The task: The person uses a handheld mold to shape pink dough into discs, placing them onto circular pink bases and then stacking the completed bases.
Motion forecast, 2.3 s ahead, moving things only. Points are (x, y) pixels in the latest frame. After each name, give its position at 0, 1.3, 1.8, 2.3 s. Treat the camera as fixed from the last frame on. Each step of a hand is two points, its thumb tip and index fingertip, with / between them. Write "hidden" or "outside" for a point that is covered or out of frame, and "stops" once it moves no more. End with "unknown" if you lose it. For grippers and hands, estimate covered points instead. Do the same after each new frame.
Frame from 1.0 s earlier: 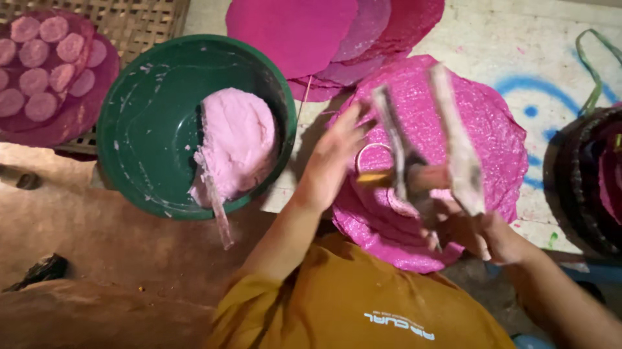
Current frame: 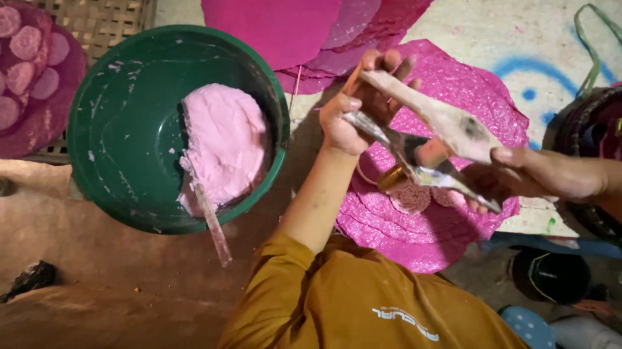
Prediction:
wooden dough press with brass nozzle: (432, 147) (395, 138) (411, 132) (444, 134)
left hand: (358, 105)/(366, 80) (313, 67)/(333, 74) (341, 59)/(357, 68) (387, 146)/(379, 102)
right hand: (493, 149)/(464, 169) (432, 146)/(431, 180) (450, 140)/(448, 177) (479, 169)/(450, 172)

